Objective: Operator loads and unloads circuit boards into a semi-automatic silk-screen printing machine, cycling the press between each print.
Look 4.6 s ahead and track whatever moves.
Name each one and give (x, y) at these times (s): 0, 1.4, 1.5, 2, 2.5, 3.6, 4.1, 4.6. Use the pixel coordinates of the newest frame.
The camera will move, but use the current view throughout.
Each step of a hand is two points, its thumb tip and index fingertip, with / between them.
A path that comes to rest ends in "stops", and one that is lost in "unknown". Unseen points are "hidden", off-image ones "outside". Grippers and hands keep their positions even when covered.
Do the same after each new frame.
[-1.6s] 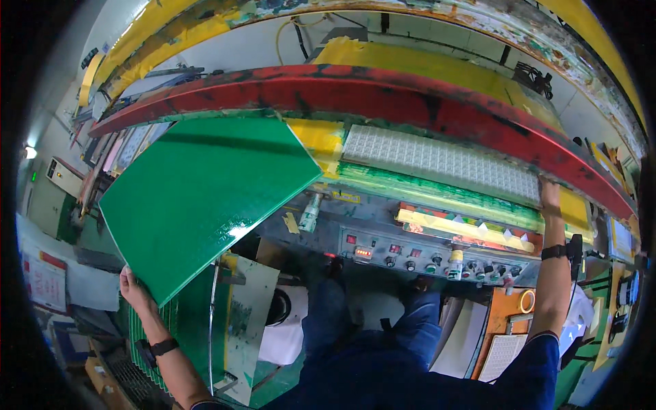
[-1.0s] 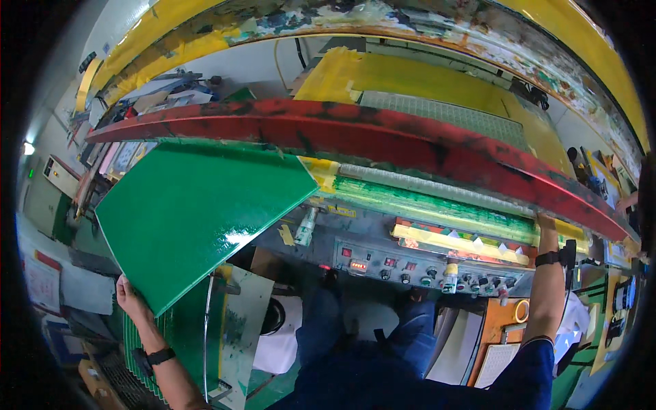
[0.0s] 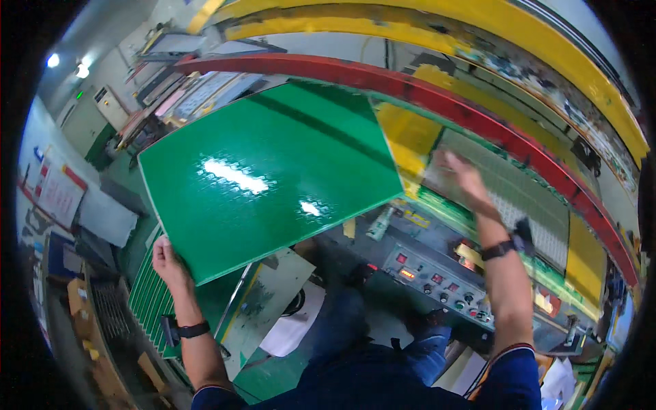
green-coated circuit board: (269, 179) (192, 268) (189, 270) (224, 263) stops
left hand: (166, 239)/(171, 236) (179, 357)/(156, 352) (177, 358)/(155, 352) (164, 352)/(146, 343) (300, 214)/(298, 195) (383, 134)/(387, 133) (383, 136)/(388, 133) (401, 147)/(407, 148)
right hand: (449, 157)/(441, 154) (256, 206)/(231, 188) (256, 206)/(231, 188) (267, 213)/(259, 198) (472, 263)/(473, 260) (466, 400)/(463, 397) outside/(459, 405) (554, 354)/(551, 347)

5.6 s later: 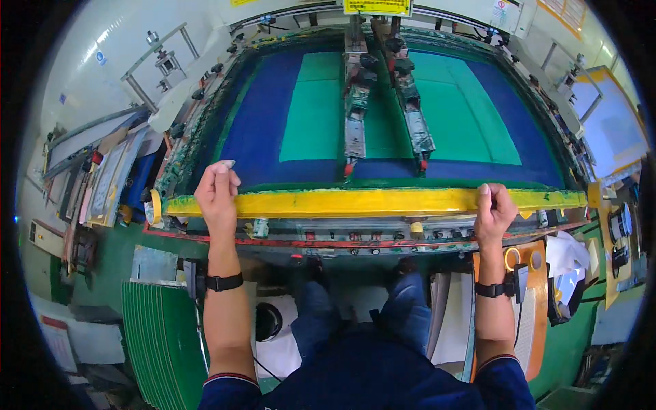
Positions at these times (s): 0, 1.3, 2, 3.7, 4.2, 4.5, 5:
green-coated circuit board: hidden hidden hidden (384, 200) (379, 171) (389, 139) (379, 125)
left hand: (223, 166)/(232, 165) (222, 167)/(230, 164) (315, 259)/(317, 253) (213, 225)/(213, 203) (197, 179)/(208, 156) (271, 135)/(271, 120) (293, 130)/(297, 112)
right hand: (485, 185)/(485, 192) (460, 218)/(461, 207) (445, 255)/(445, 247) (516, 226)/(512, 199) (547, 199)/(530, 186) (511, 141)/(506, 136) (499, 139)/(495, 130)

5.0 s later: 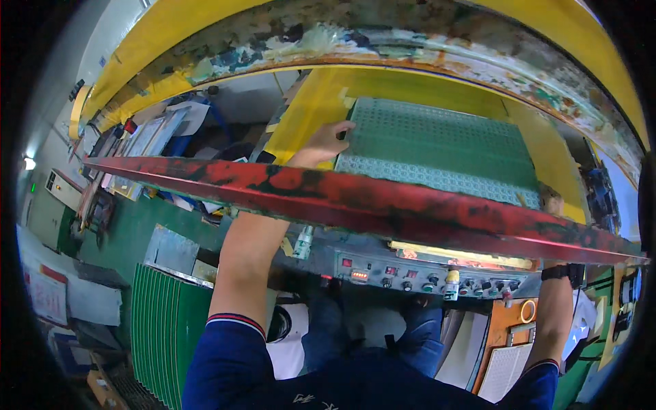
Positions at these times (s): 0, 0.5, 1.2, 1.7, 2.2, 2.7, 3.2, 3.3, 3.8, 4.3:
green-coated circuit board: (436, 156) (438, 156) (440, 157) (441, 156) (433, 152) (446, 166) (446, 166) (446, 166) hidden hidden
silver patterned circuit board: (503, 372) (503, 372) (503, 372) (503, 372) (503, 372) (503, 372) (503, 372) (503, 372) (503, 372) (517, 397)
left hand: (346, 144)/(353, 125) (349, 147)/(355, 126) (347, 150)/(350, 127) (340, 192)/(337, 171) (348, 203)/(344, 186) (381, 314)/(385, 303) (381, 337)/(384, 331) (385, 339)/(388, 333) (387, 334)/(389, 326) (394, 333)/(398, 328)
right hand: (549, 195)/(547, 184) (543, 192)/(543, 183) (543, 191)/(542, 183) (545, 189)/(543, 182) (543, 195)/(544, 189) (468, 322)/(469, 315) (486, 362)/(495, 353) (489, 357)/(496, 349) (482, 363)/(486, 357) (486, 366)/(489, 362)

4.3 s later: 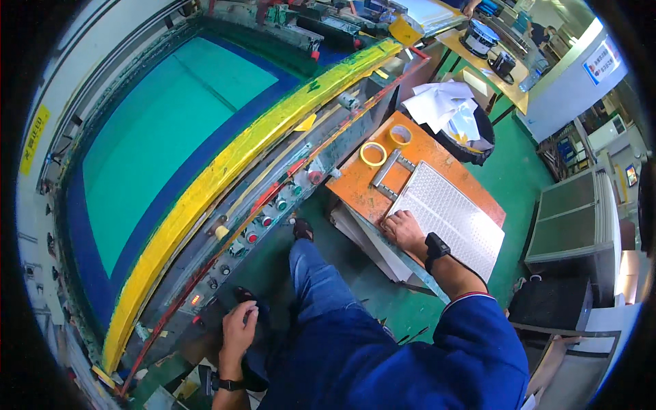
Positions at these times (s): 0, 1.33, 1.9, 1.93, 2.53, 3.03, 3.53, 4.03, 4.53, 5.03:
silver patterned circuit board: (449, 223) (244, 291) (259, 269) (255, 269) (240, 319) (204, 375) (199, 356) (223, 353) (241, 308) (226, 300)
left hand: (255, 312)/(254, 305) (180, 361)/(173, 342) (188, 382)/(183, 367) (189, 382)/(182, 367) (188, 378)/(185, 369) (165, 392)/(177, 393) (145, 390)/(157, 384) (171, 378)/(179, 378) (187, 389)/(183, 380) (189, 384)/(186, 373)
right hand: (389, 232)/(387, 226) (420, 249)/(414, 253) (392, 216)/(372, 208) (391, 214)/(371, 205) outside/(276, 5) unknown

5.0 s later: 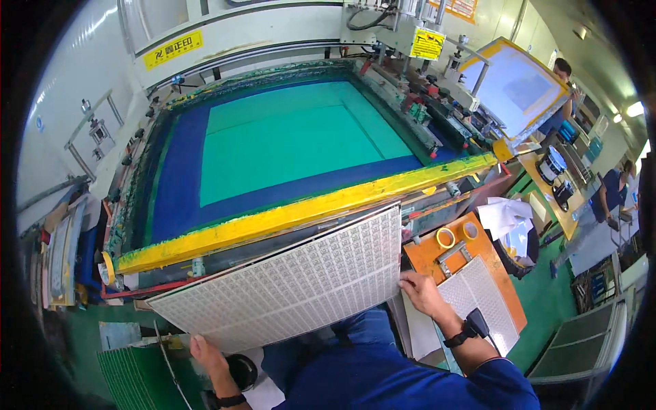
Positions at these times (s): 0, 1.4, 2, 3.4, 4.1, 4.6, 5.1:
green-coated circuit board: hidden (285, 167) (272, 150) (125, 287) (124, 289) (127, 292) (126, 301)
silver patterned circuit board: (297, 287) (486, 157) (485, 151) (296, 172) (299, 173) (300, 178) (284, 160)
left hand: (196, 336)/(198, 326) (195, 198)/(196, 195) (192, 160)/(192, 160) (100, 376)/(101, 371) (102, 378)/(102, 372) (102, 376)/(102, 371) (104, 382)/(105, 379)
right hand: (402, 284)/(400, 280) (542, 215)/(544, 210) (537, 197)/(535, 196) (388, 140)/(384, 138) (390, 142)/(389, 141) (392, 138)/(390, 138) (384, 140)/(384, 134)

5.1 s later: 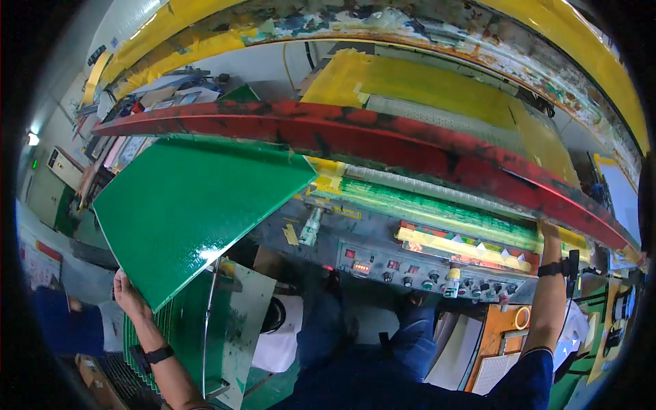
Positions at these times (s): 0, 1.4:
green-coated circuit board: (200, 213) (160, 330)
left hand: (126, 270)/(129, 266) outside/(173, 404)
right hand: (547, 198)/(550, 192) (221, 232)/(219, 202)

